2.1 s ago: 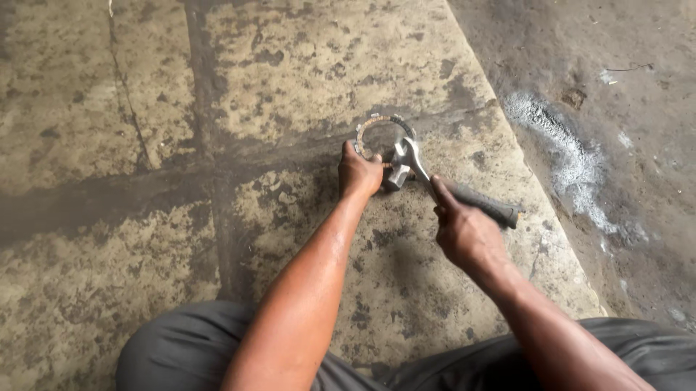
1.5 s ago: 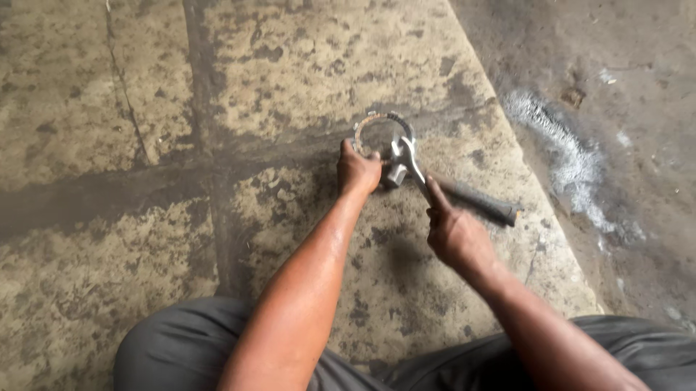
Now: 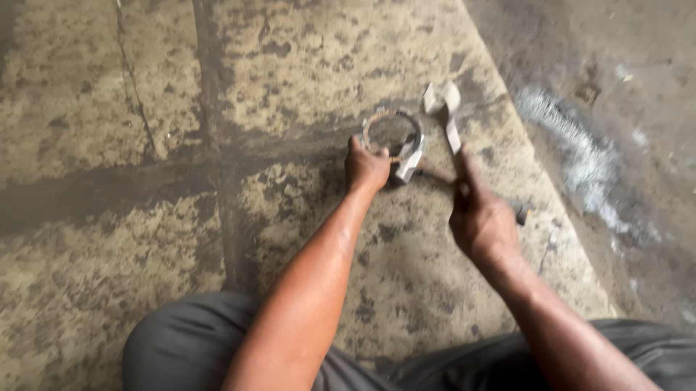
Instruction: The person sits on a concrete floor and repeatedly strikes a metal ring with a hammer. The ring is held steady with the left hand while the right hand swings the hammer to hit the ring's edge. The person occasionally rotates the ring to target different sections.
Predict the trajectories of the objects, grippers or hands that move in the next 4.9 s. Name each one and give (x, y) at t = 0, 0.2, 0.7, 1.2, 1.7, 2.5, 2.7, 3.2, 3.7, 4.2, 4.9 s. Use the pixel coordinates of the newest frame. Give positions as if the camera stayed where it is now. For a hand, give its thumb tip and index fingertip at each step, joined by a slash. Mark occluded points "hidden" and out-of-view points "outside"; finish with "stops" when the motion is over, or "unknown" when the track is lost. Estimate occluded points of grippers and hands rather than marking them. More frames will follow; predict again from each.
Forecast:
toothed metal ring (clutch plate): (393, 135) (394, 135) (390, 133) (390, 137) (391, 133) (389, 137) (389, 135) (388, 132) (391, 135) (378, 94) (394, 103)
steel open-end wrench: (457, 152) (436, 182) (461, 152) (433, 185) (459, 149) (432, 183) (462, 152) (438, 167) (434, 183) (474, 171) (468, 184)
left hand: (386, 149)/(354, 136) (385, 148)/(353, 135) (383, 149)/(354, 138) (384, 149)/(350, 136) (384, 150)/(357, 138) (383, 150)/(351, 138) (383, 152)/(349, 140) (383, 145)/(354, 134) (387, 146)/(350, 134) (366, 116)/(360, 103) (375, 122)/(377, 119)
right hand: (451, 192)/(458, 155) (452, 200)/(449, 166) (458, 187)/(460, 155) (445, 209)/(454, 180) (460, 185)/(466, 153) (445, 197)/(445, 171) (457, 186)/(456, 152) (453, 189)/(447, 157) (450, 196)/(442, 164) (470, 181)/(482, 171) (458, 210)/(485, 179)

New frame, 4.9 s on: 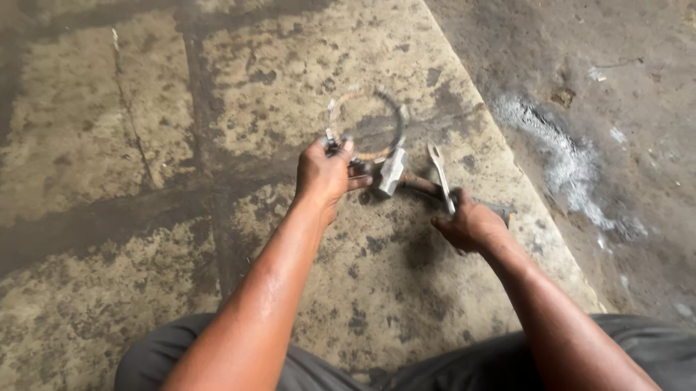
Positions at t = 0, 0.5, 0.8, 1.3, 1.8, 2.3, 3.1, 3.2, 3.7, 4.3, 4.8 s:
toothed metal ring (clutch plate): (365, 124) (375, 165) (374, 168) (383, 165) (382, 162) (373, 156) stops
steel open-end wrench: (447, 195) (441, 203) (445, 201) (431, 201) (419, 205) (438, 196) (442, 171) (418, 198) (429, 188) (417, 195) (422, 192)
left hand: (349, 143)/(352, 139) (356, 181)/(341, 167) (352, 173)/(351, 170) (373, 182)/(350, 167) (372, 179)/(354, 176) (366, 175)/(358, 177) (371, 173)/(364, 168) (370, 175)/(363, 173) (371, 171)/(365, 170) (368, 171)/(363, 172) (369, 175)/(362, 176)
right hand: (439, 220)/(462, 190) (441, 228)/(459, 202) (454, 221)/(457, 205) (434, 213)/(432, 208) (427, 224)/(431, 239) (432, 223)/(425, 219) (433, 198)/(430, 206) (425, 214)/(424, 225) stops

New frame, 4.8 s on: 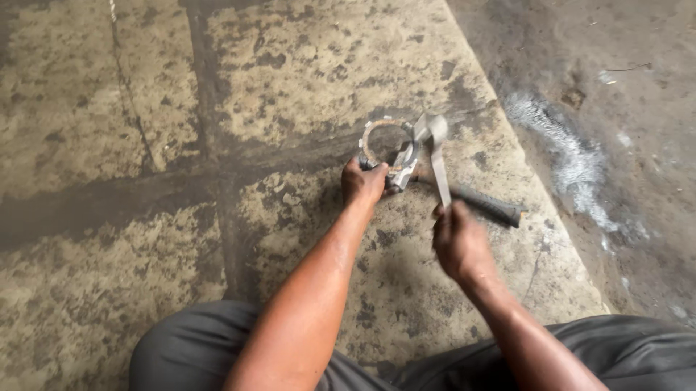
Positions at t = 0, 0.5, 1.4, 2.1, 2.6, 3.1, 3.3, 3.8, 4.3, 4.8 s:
steel open-end wrench: (443, 187) (464, 180) (445, 179) (420, 181) (439, 174) (452, 176) (443, 179) (435, 188) (432, 200) (445, 176)
left hand: (384, 165)/(376, 166) (386, 164)/(375, 163) (387, 158)/(377, 159) (378, 155)/(366, 153) (381, 162)/(374, 161) (384, 162)/(367, 155) (386, 159)/(374, 156) (386, 164)/(375, 162) stops
right hand: (442, 209)/(437, 220) (446, 203)/(442, 214) (446, 203)/(438, 213) (428, 200)/(432, 204) (442, 199)/(436, 211) (440, 200)/(436, 216) (446, 202)/(439, 212) (437, 206)/(435, 214) (427, 224)/(439, 227) (446, 205)/(439, 212)

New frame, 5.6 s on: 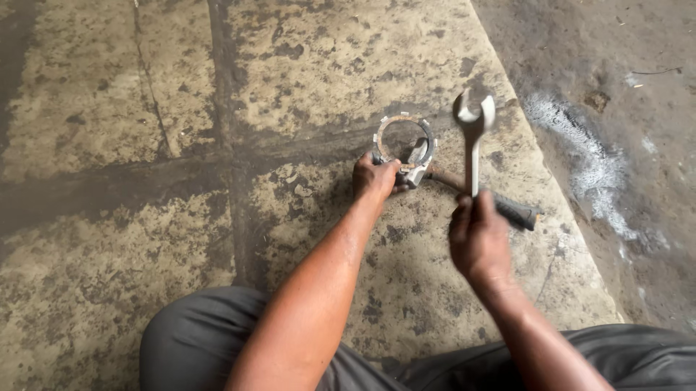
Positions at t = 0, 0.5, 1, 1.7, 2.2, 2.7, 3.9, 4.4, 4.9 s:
steel open-end wrench: (472, 172) (438, 197) (465, 171) (459, 172) (435, 197) (455, 182) (446, 192) (487, 166) (472, 182)
left hand: (397, 164)/(377, 156) (396, 165)/(369, 152) (395, 166)/(377, 156) (394, 165)/(385, 162) (393, 164)/(380, 159) (390, 163)/(374, 157) (400, 165)/(393, 168) stops
right hand: (462, 204)/(456, 212) (447, 212)/(444, 228) (459, 205)/(453, 215) (456, 202)/(452, 213) (447, 212)/(441, 231) (457, 202)/(448, 214) (453, 206)/(449, 218) (471, 194)/(461, 202) (451, 204)/(446, 214)

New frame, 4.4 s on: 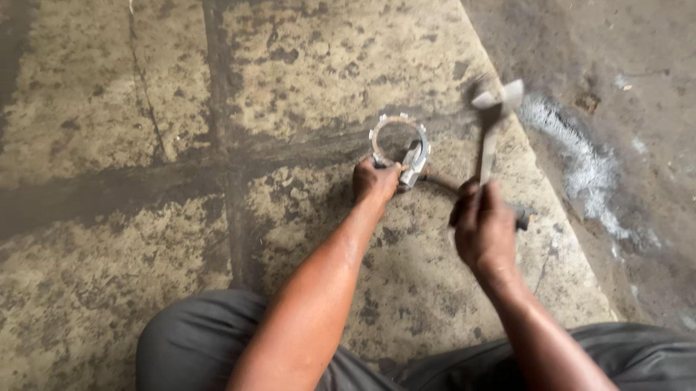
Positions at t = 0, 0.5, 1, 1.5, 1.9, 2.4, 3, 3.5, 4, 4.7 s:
steel open-end wrench: (484, 165) (469, 182) (433, 195) (467, 168) (469, 162) (434, 190) (459, 169) (431, 201) (463, 185) (460, 195)
left hand: (397, 167)/(388, 167) (397, 166)/(388, 165) (397, 166)/(383, 164) (396, 165)/(387, 165) (397, 164)/(389, 165) (395, 164)/(390, 165) (394, 168)/(385, 169) (395, 165)/(381, 164) (391, 163)/(384, 163) (388, 144)/(392, 149)
right hand: (468, 194)/(458, 202) (449, 204)/(443, 214) (442, 209)/(441, 219) (457, 196)/(453, 206) (457, 198)/(453, 204) (442, 206)/(442, 218) (451, 201)/(449, 210) (439, 207)/(442, 219) (455, 204)/(464, 212) (438, 223)/(468, 218)

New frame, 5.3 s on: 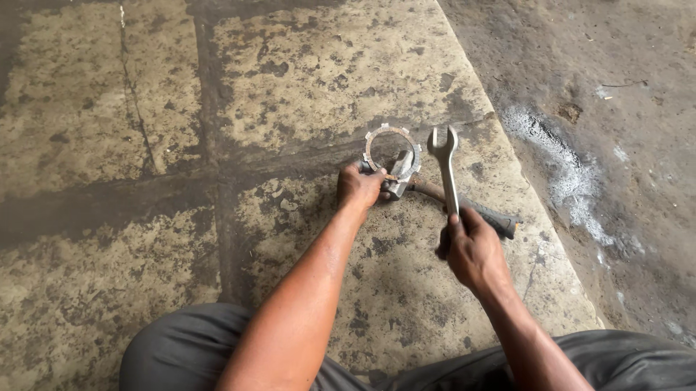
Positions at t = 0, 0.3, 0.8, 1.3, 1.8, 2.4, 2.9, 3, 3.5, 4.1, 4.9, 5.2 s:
steel open-end wrench: (450, 192) (442, 184) (449, 174) (421, 203) (441, 182) (421, 200) (434, 181) (434, 183) (420, 196) (432, 193) (448, 171) (436, 188)
left hand: (384, 172)/(378, 172) (381, 168)/(373, 168) (383, 169)/(367, 167) (384, 173)/(363, 169) (384, 170)/(370, 171) (385, 169)/(377, 173) stops
right hand: (454, 219)/(446, 213) (448, 211)/(441, 216) (444, 207)/(440, 207) (438, 213)/(441, 195) (438, 210)/(446, 178) (431, 217)/(435, 185) (435, 211)/(441, 175) (432, 216)/(437, 177) (428, 218)/(430, 188) (441, 216)/(439, 182) (445, 198)/(450, 168) (438, 208)/(443, 178)

